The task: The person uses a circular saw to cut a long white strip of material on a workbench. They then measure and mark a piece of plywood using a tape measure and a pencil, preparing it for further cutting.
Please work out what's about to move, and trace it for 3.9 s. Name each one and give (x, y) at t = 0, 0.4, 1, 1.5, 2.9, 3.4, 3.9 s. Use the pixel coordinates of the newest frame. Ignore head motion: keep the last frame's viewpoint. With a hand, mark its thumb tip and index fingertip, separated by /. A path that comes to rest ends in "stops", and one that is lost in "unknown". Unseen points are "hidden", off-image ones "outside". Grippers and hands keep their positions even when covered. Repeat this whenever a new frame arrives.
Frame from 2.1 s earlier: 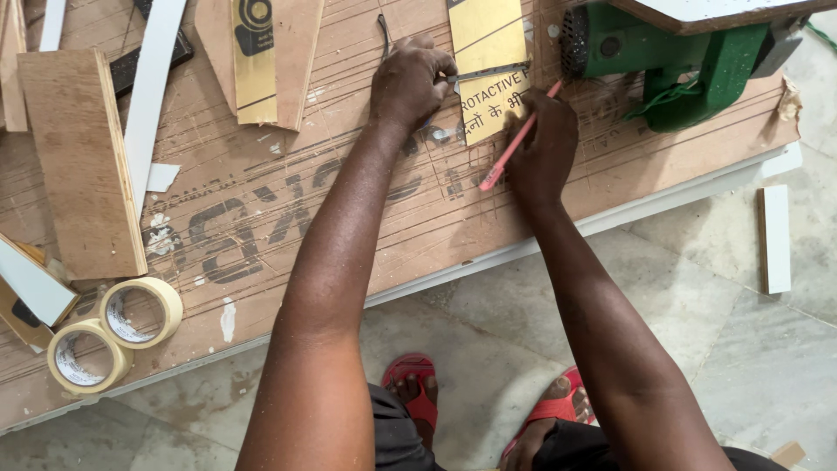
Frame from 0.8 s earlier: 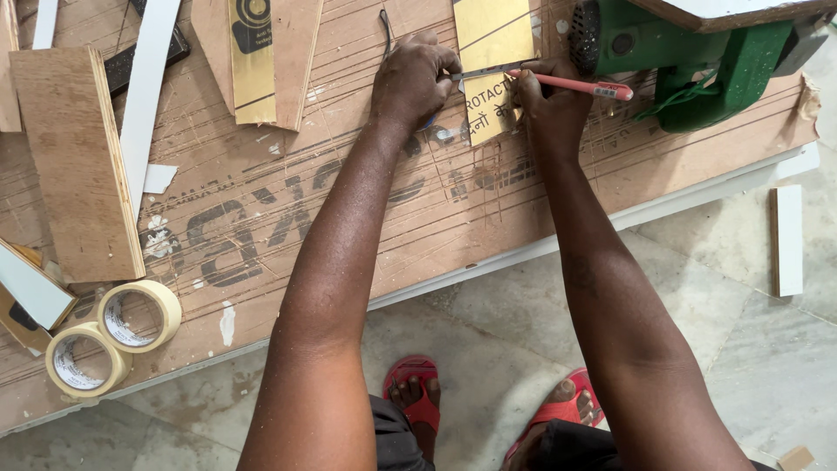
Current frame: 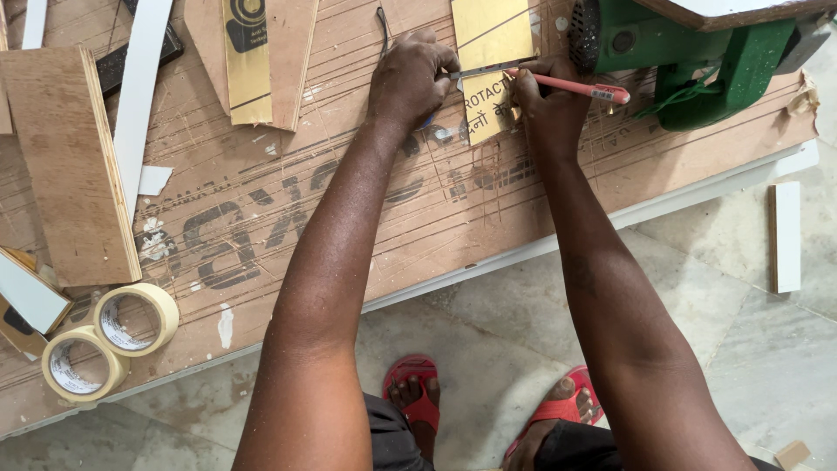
pink pencil: (566, 85) (568, 86) (568, 85) (572, 81) (564, 84) (569, 86) (532, 100)
blue tape measure: (425, 116) (426, 117) (425, 116) (425, 115) (433, 110) (435, 110) (422, 99)
left hand: (453, 79)/(452, 74) (450, 80)/(453, 74) (448, 77)/(452, 72) (447, 75)/(451, 73) (440, 52)/(439, 45) (443, 51)/(442, 44) (423, 36)/(425, 36)
right hand: (520, 72)/(517, 72) (518, 74)/(518, 76) (519, 73)/(518, 74) (524, 70)/(521, 74) (517, 72)/(515, 72) (524, 72)/(523, 74) (519, 62)/(537, 40)

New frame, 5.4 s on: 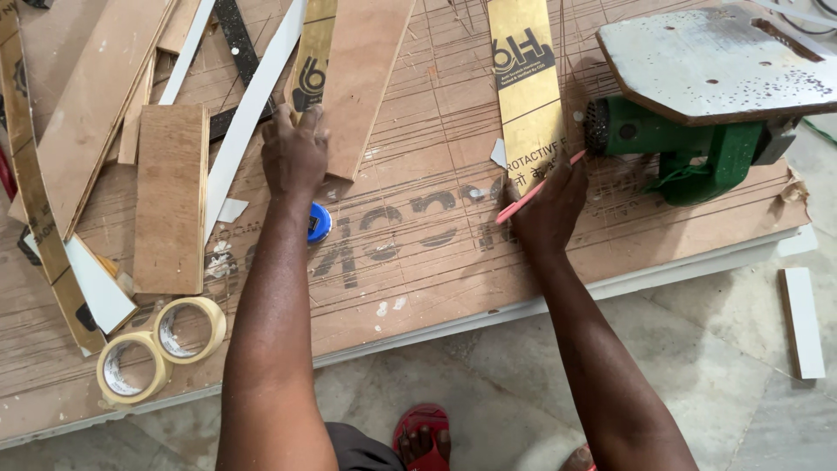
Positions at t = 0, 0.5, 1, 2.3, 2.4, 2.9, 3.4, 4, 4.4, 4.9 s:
pink pencil: (539, 188) (538, 185) (538, 186) (529, 183) (530, 183) (528, 176) (532, 171) (530, 174) (529, 179) (525, 183)
narrow gold printed strip: (315, 52) (248, 66) (243, 86) (285, 97) (308, 99) stops
long white laminate strip: (251, 105) (251, 105) (251, 105) (251, 105) (207, 106) (209, 99) (265, 73) (275, 103) (248, 96) (300, 92)
left hand: (325, 134)/(316, 110) (234, 136)/(225, 126) (323, 124)/(282, 103) (270, 136)/(248, 112) (259, 157)/(227, 132) (221, 133)/(191, 112) (273, 115)/(257, 105) (286, 157)/(258, 134) (237, 143)/(224, 139) (290, 76)/(287, 60)
right hand: (509, 185)/(564, 154) (506, 183)/(561, 148) (508, 180)/(562, 148) (513, 180)/(539, 146) stops

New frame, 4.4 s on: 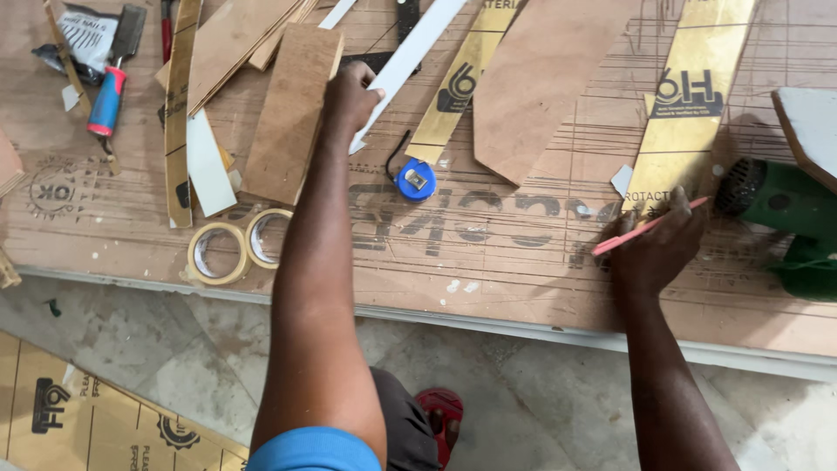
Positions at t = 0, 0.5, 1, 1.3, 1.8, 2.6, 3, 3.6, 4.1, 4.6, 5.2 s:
pink pencil: (650, 226) (645, 229) (650, 229) (654, 232) (648, 231) (658, 232) (587, 245) (555, 221) (607, 249) (615, 297) (614, 310)
narrow gold printed strip: (464, 75) (464, 75) (464, 75) (482, 65) (463, 19) stops
long white laminate strip: (415, 52) (463, 64) (513, 86) (513, 86) (513, 86) (513, 86) (513, 86) (571, 82) (590, 96) (615, 140) (616, 151)
long plywood piece with angled end: (544, 79) (544, 79) (544, 79) (544, 79) (544, 79) (544, 79) (588, 77) (640, 87) (687, 107) (740, 165) (756, 182)
left hand: (380, 93)/(371, 85) (460, 46)/(463, 31) (463, 87)/(445, 62) (479, 97)/(448, 70) (494, 110)/(467, 70) (352, 85)/(314, 51) (525, 108)/(491, 65) (535, 104)/(517, 105) (552, 113)/(537, 99) (572, 173)/(557, 148) (564, 199)/(549, 182)
right hand: (631, 217)/(676, 195) (636, 223)/(679, 193) (634, 222)/(686, 195) (642, 215)/(691, 194) (638, 215)/(686, 195) (652, 220)/(698, 197) (599, 229)/(611, 206) (545, 215)/(577, 182) (582, 221)/(628, 193) (596, 286)/(645, 252) (601, 296)/(643, 274)

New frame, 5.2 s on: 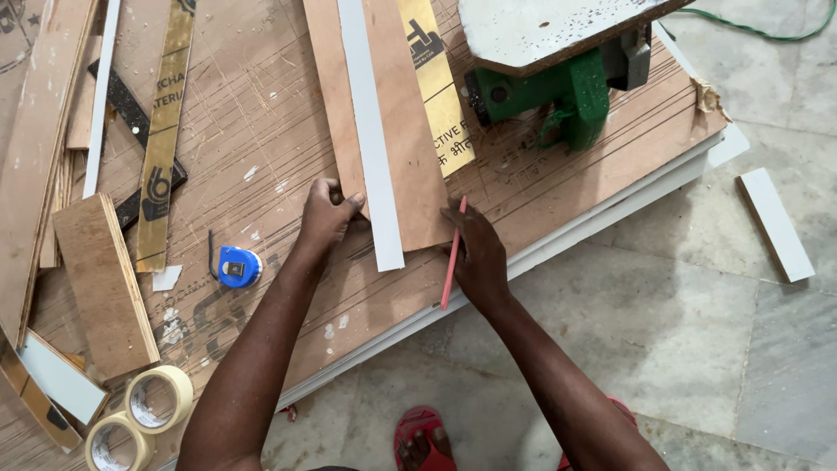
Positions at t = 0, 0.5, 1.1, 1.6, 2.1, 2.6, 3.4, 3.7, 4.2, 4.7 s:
left hand: (361, 194)/(346, 188) (360, 195)/(344, 186) (366, 202)/(345, 204) (368, 169)/(342, 167) (367, 168)/(343, 163) (363, 170)/(342, 163) (361, 181)/(341, 172) (360, 181)/(342, 171) (361, 181)/(344, 171) (361, 168)/(343, 163)

